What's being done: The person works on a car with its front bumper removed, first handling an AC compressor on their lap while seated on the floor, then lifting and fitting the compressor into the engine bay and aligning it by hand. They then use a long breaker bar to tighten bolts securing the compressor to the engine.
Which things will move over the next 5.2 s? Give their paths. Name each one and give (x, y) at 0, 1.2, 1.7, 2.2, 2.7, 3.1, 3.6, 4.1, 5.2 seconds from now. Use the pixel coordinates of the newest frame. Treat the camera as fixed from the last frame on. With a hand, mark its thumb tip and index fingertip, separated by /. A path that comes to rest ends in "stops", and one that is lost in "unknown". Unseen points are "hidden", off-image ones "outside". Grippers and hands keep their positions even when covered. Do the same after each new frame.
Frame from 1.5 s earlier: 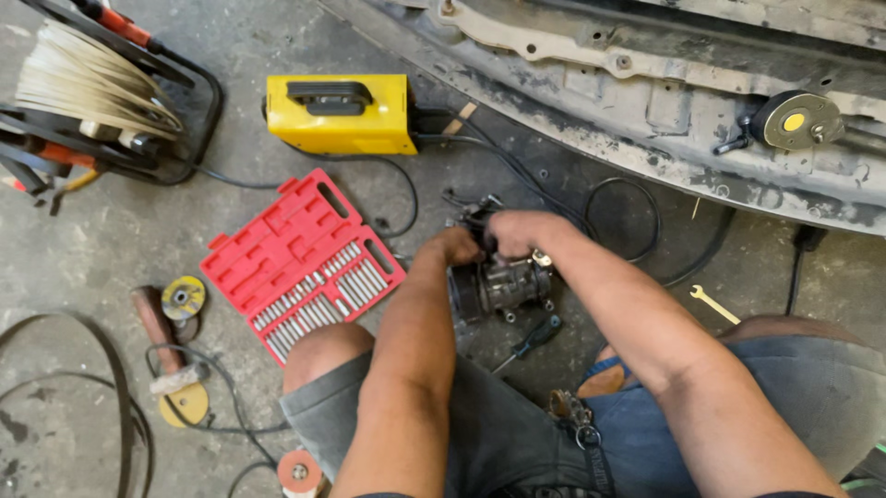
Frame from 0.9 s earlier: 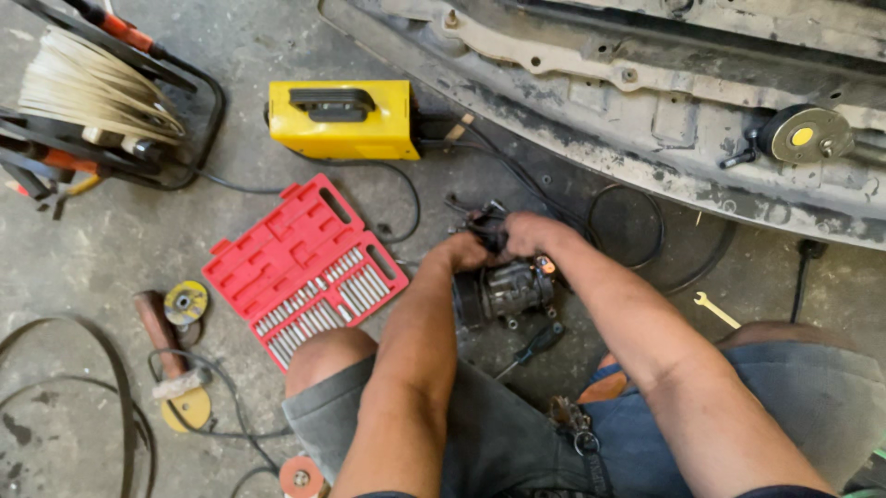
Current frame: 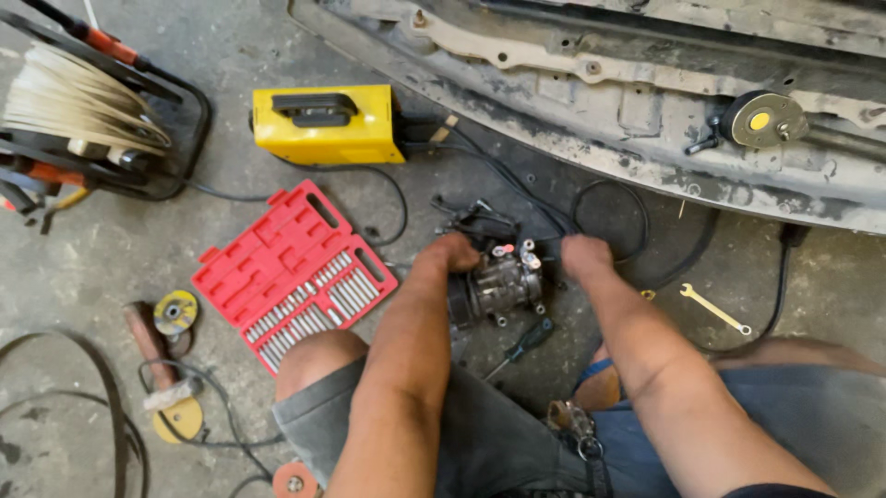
grey metal AC compressor with pulley: (496, 288) (485, 294) (491, 282) (477, 289) (336, 257) (611, 36) outside outside outside
left hand: (484, 262)/(473, 255) (471, 268)/(461, 264) (458, 271)/(449, 277) (457, 259)/(465, 282) (254, 220)/(247, 197) outside outside outside outside
right hand: (567, 258)/(569, 252) (479, 338)/(486, 339) (523, 232)/(524, 251) (499, 253)/(499, 269) (397, 228)/(396, 177) outside outside outside outside

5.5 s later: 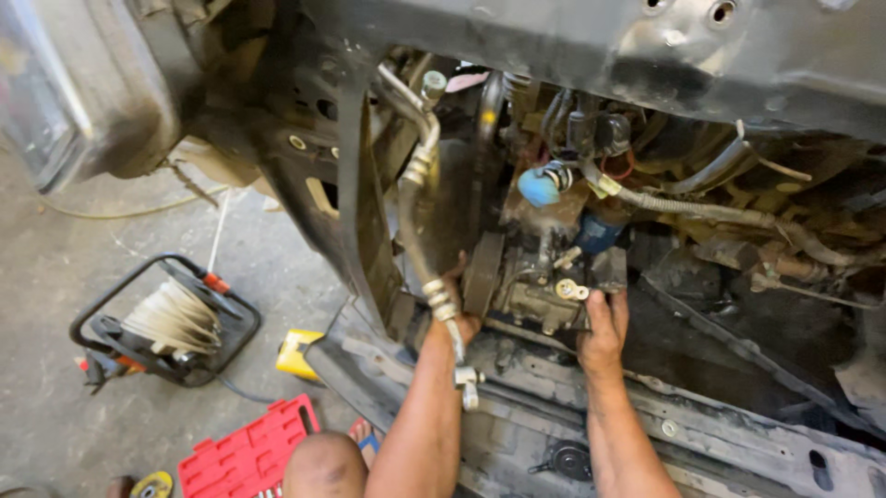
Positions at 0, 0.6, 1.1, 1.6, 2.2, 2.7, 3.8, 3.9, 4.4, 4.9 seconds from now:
grey metal AC compressor with pulley: (537, 288) (534, 282) (533, 258) (543, 248) (552, 240) stops
left hand: (463, 255)/(482, 257) (468, 260)/(471, 248) (459, 236)/(467, 225) (466, 231)/(477, 220) (465, 232)/(478, 222) (483, 244)/(495, 238) (466, 227)/(505, 218) (465, 227)/(513, 215) stops
right hand: (597, 295)/(603, 259) (592, 292)/(600, 260) (538, 252)/(617, 216) (542, 228)/(631, 206) (553, 217)/(636, 204) (556, 214)/(625, 188) (547, 211)/(596, 207) (549, 207)/(601, 200) (556, 208)/(603, 203) (548, 214)/(599, 207)

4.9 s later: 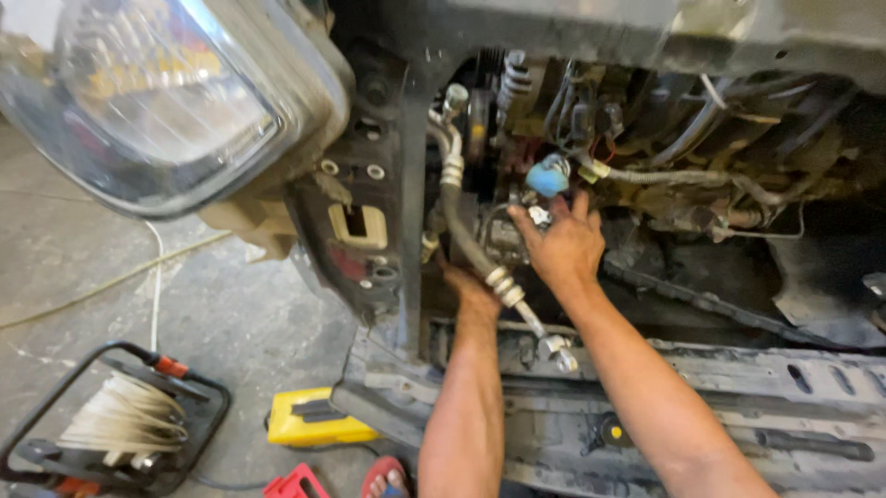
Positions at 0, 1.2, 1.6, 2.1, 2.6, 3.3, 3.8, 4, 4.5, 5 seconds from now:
grey metal AC compressor with pulley: (514, 235) (531, 242) (525, 233) (520, 244) (519, 241) (513, 238) stops
right hand: (513, 216)/(552, 203) (512, 275)/(520, 273) (511, 274)/(518, 269) (506, 286)/(512, 279) (500, 282)/(507, 275) (495, 271)/(501, 267) (492, 271)/(497, 269) (492, 277)/(502, 268) (554, 255)/(580, 248) (538, 230)/(569, 186)

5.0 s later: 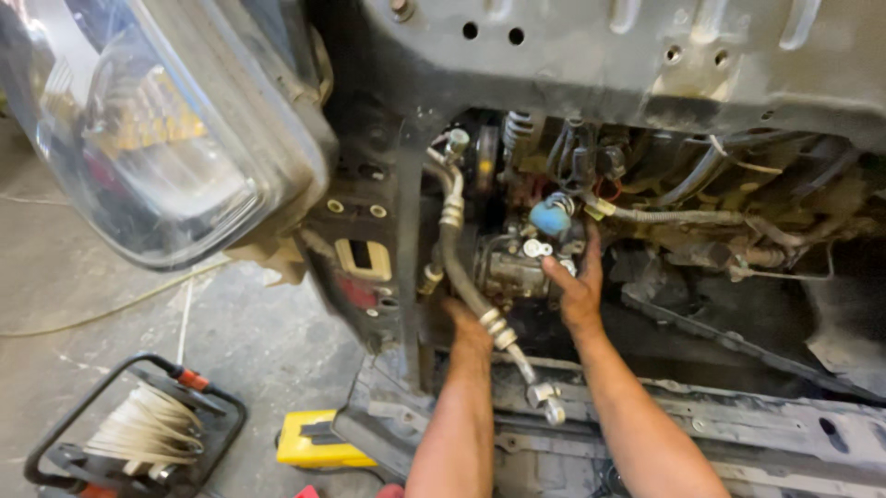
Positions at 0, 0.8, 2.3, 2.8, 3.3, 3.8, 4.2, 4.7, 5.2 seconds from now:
grey metal AC compressor with pulley: (519, 268) (498, 272) (497, 268) (491, 268) (491, 268) (507, 266) stops
left hand: (441, 274)/(475, 255) (425, 287)/(465, 274) (481, 293)/(504, 307) (488, 300)/(479, 316) (489, 302)/(480, 317) (502, 264)/(488, 277) (509, 253)/(497, 256) (506, 252)/(494, 260) (510, 251)/(498, 252)
right hand: (548, 263)/(582, 219) (548, 258)/(567, 231) (543, 255)/(562, 230) stops

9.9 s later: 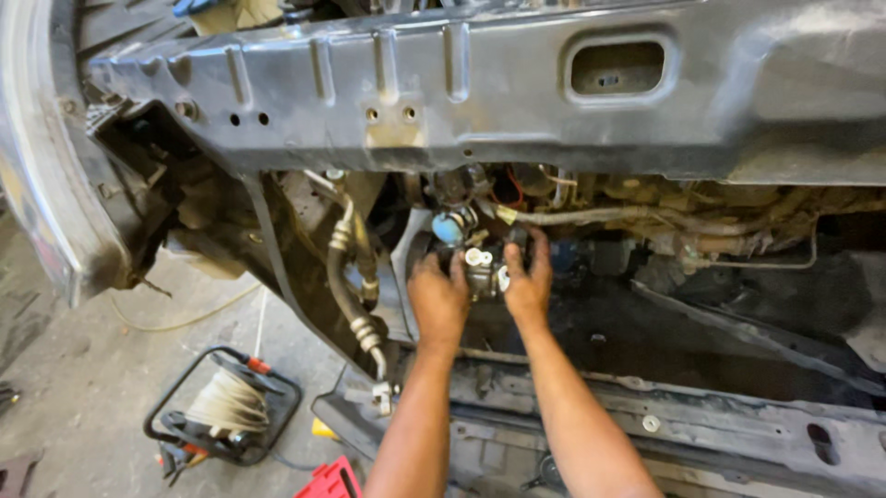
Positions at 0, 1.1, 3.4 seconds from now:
left hand: (459, 254)/(443, 261) (440, 285)/(394, 271) outside
right hand: (508, 247)/(523, 227) (531, 242)/(535, 223) outside

